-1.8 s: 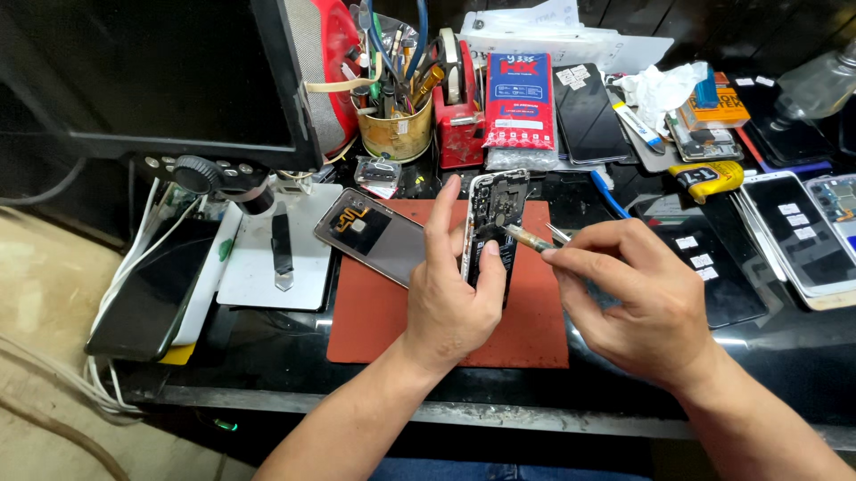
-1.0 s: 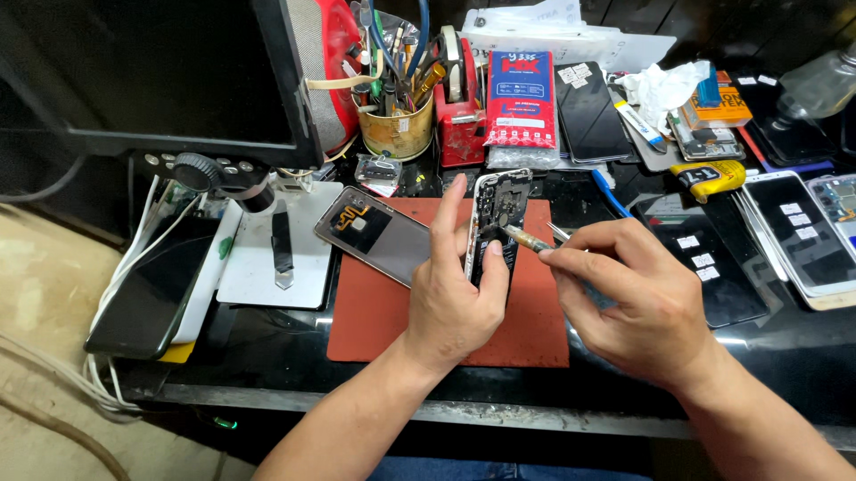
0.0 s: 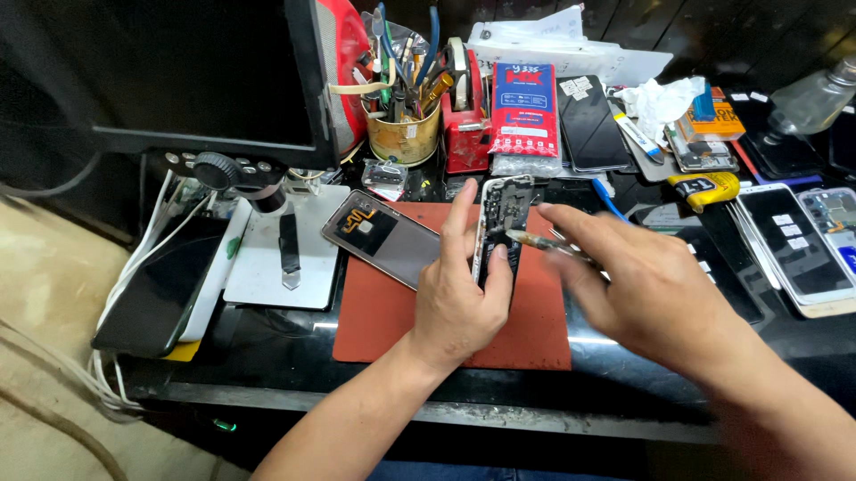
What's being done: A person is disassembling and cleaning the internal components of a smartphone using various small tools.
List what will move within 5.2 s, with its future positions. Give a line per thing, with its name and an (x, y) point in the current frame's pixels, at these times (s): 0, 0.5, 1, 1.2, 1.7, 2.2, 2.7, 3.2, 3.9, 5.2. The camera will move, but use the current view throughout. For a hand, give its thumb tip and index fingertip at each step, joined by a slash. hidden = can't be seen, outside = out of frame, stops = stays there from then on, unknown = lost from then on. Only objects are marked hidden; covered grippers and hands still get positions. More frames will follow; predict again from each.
opened smartphone with exposed battery: (500, 237) (500, 236) (497, 239) (498, 244) (508, 260) (502, 259) (499, 252) (507, 255) (504, 254) (505, 235)
small precision screwdriver: (559, 249) (556, 248) (547, 241) (548, 242) (558, 253) (539, 256) (569, 252) (558, 263) (574, 256) (554, 217)
left hand: (499, 253)/(466, 185) (498, 251)/(466, 185) (494, 250)/(463, 183) (491, 247)/(467, 185) (499, 238)/(504, 235) (490, 236)/(494, 243) (490, 229)/(501, 228) (500, 235)/(506, 233) (494, 237)/(507, 219) (490, 258)/(518, 217)
right hand: (551, 263)/(544, 210) (550, 255)/(539, 213) (555, 242)/(542, 200) (543, 252)/(529, 219) (553, 258)/(547, 241) (543, 268)/(537, 249) (572, 259)/(568, 239) (563, 271)/(557, 254) (576, 263)/(571, 244) (565, 221)/(554, 177)

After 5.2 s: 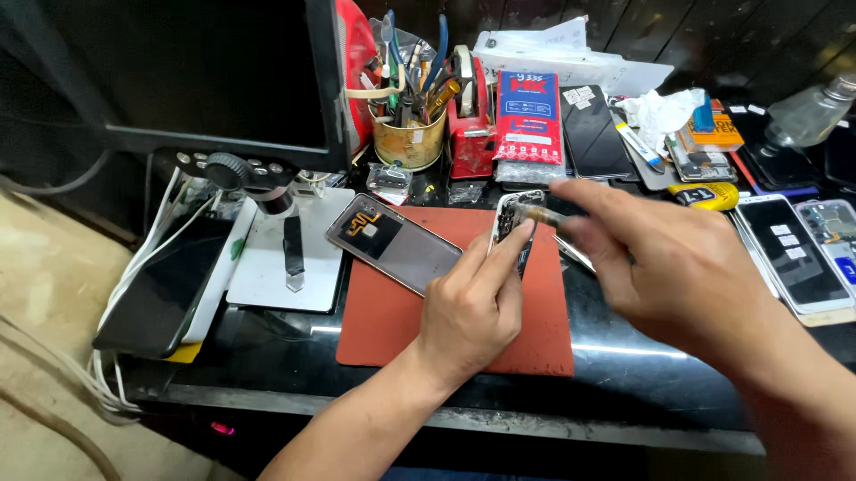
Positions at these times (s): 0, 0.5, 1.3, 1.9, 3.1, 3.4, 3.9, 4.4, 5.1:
opened smartphone with exposed battery: (512, 240) (504, 239) (505, 237) (486, 179) (462, 182) (461, 187) (454, 179) (457, 182) (462, 159)
small precision screwdriver: (562, 223) (562, 220) (538, 204) (535, 150) (484, 155) (487, 163) (487, 158) (487, 159) (510, 173)
left hand: (496, 263)/(526, 223) (495, 260)/(518, 217) (492, 259)/(527, 218) (479, 202)/(508, 160) (459, 164)/(462, 158) (451, 161)/(457, 158) (441, 150)/(452, 150) (445, 158)/(456, 152) (465, 186)/(486, 182)
right hand: (573, 227)/(562, 184) (558, 231)/(540, 181) (545, 204)/(539, 172) (532, 156)/(520, 135) (499, 170)/(484, 157) (499, 176)/(483, 164) (499, 169)/(490, 160) (499, 169)/(490, 162) (504, 174)/(500, 157)

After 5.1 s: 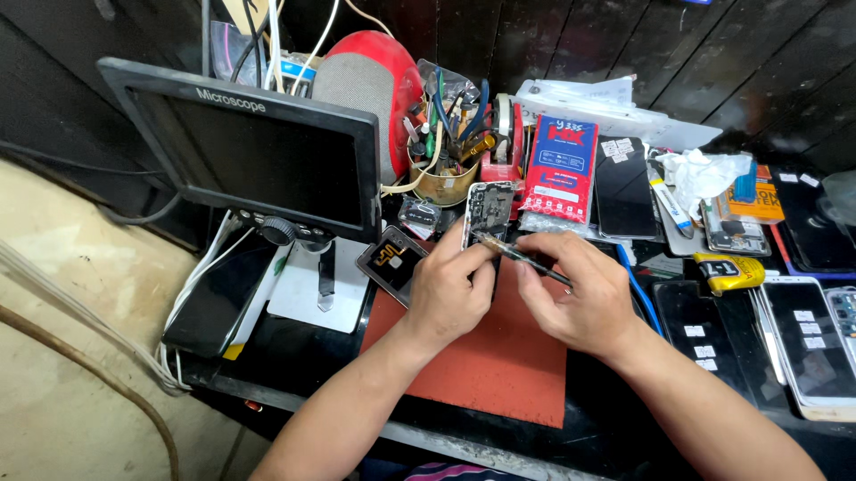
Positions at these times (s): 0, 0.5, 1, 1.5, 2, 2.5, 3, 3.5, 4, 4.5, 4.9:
opened smartphone with exposed battery: (486, 230) (487, 230) (489, 228) (490, 229) (492, 229) (494, 223) (492, 250) (490, 249) (486, 250) stops
small precision screwdriver: (524, 261) (526, 257) (518, 252) (517, 253) (523, 258) (516, 250) (532, 247) (523, 241) (508, 241) (521, 249) (521, 249)
left hand: (485, 254)/(504, 254) (485, 254)/(504, 253) (485, 254)/(504, 252) (486, 258)/(505, 256) (487, 258)/(506, 256) (493, 255)/(512, 255) (491, 245)/(507, 242) (483, 238)/(486, 231) (482, 236)/(482, 233) (473, 227)/(485, 224) (474, 226)/(485, 225)
right hand: (519, 260)/(517, 245) (522, 258)/(522, 240) (539, 254)/(527, 228) (528, 253)/(519, 220) (515, 267)/(510, 222) (526, 258)/(514, 234) (527, 257)/(520, 233) (525, 247)/(519, 239) (520, 250)/(510, 246) stops

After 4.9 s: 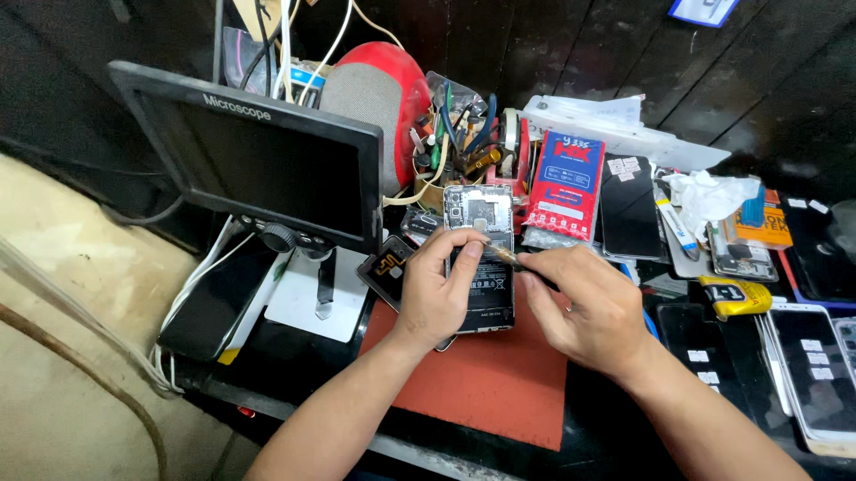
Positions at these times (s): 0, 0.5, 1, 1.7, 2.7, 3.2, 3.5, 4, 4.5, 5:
opened smartphone with exposed battery: (481, 262) (482, 263) (483, 264) (503, 252) stops
small precision screwdriver: (522, 266) (525, 267) (536, 264) (549, 267) (537, 259) (540, 259) (548, 263) (545, 259) stops
left hand: (475, 240)/(486, 239) (477, 242)/(488, 242) (480, 243)/(493, 241) (497, 269)/(519, 267) (493, 278)/(515, 271) (498, 279)/(524, 272) (500, 277)/(525, 275) (502, 278)/(525, 277) (504, 279)/(527, 277) (495, 282)/(526, 271)
right hand: (525, 271)/(516, 264) (526, 272)/(520, 267) (533, 270)/(528, 262) (544, 267)/(543, 255) (549, 266)/(540, 238) (550, 266)/(540, 236) (548, 271)/(542, 233) (559, 267)/(546, 238) (540, 274)/(536, 239) (532, 269)/(526, 238)

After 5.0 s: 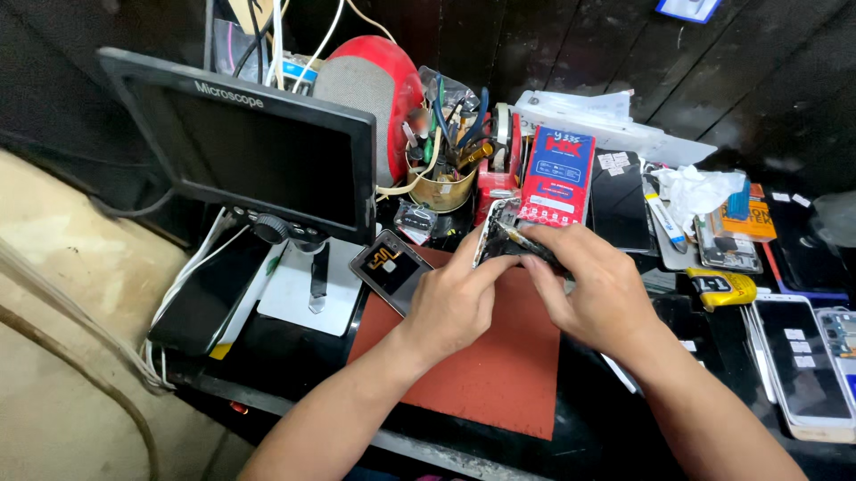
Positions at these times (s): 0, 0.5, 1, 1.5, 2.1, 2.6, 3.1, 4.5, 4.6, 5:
opened smartphone with exposed battery: (495, 243) (480, 260) (477, 256) (474, 251) (471, 249) (476, 247) (484, 243) (495, 249) stops
small precision screwdriver: (532, 247) (527, 250) (523, 255) (527, 262) (535, 264) (559, 242) (541, 247) (557, 234) (556, 234) (564, 230)
left hand: (489, 273)/(519, 262) (482, 247)/(486, 235) (475, 242)/(479, 240) (474, 240)/(481, 237) (478, 242)/(487, 230) (469, 260)/(498, 258) (480, 265)/(511, 265) (488, 270)/(518, 270) stops
right hand: (525, 259)/(518, 228) (527, 255)/(518, 238) (523, 259)/(513, 247) (530, 266)/(519, 252) (535, 262)/(523, 251) (563, 250)/(558, 246) (547, 256)/(541, 250) (564, 245)/(557, 243) (569, 242)/(557, 241) (581, 238)/(569, 214)

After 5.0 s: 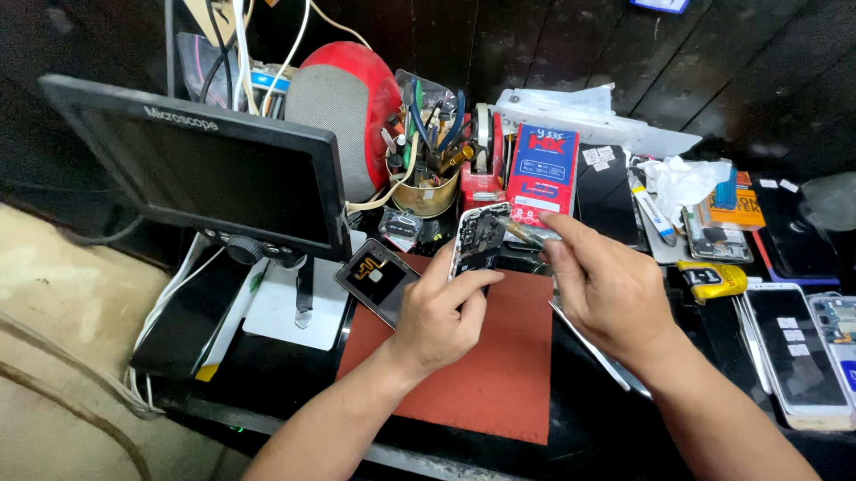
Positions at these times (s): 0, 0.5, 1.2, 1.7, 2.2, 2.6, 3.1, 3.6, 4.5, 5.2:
opened smartphone with exposed battery: (477, 254) (480, 254) (477, 256) (483, 258) (472, 274) (465, 270) (464, 269) (461, 266) stops
small precision screwdriver: (542, 235) (539, 244) (520, 229) (537, 243) (519, 260) (509, 268) (500, 269) (495, 267) (559, 250) (554, 251)
left hand: (472, 281)/(500, 278) (475, 281)/(505, 282) (471, 279)/(505, 271) (481, 278)/(512, 272) (469, 261)/(479, 251) (461, 254)/(467, 249) (455, 256)/(462, 257) (457, 254)/(463, 253) (457, 272)/(481, 265) (459, 279)/(485, 277)
right hand: (560, 243)/(547, 219) (535, 251)/(532, 219) (526, 243)/(526, 217) (527, 247)/(525, 221) (518, 265)/(513, 257) (512, 272)/(505, 268) (505, 275)/(499, 267) (505, 278)/(498, 271) (547, 253)/(544, 232) (542, 256)/(539, 231)

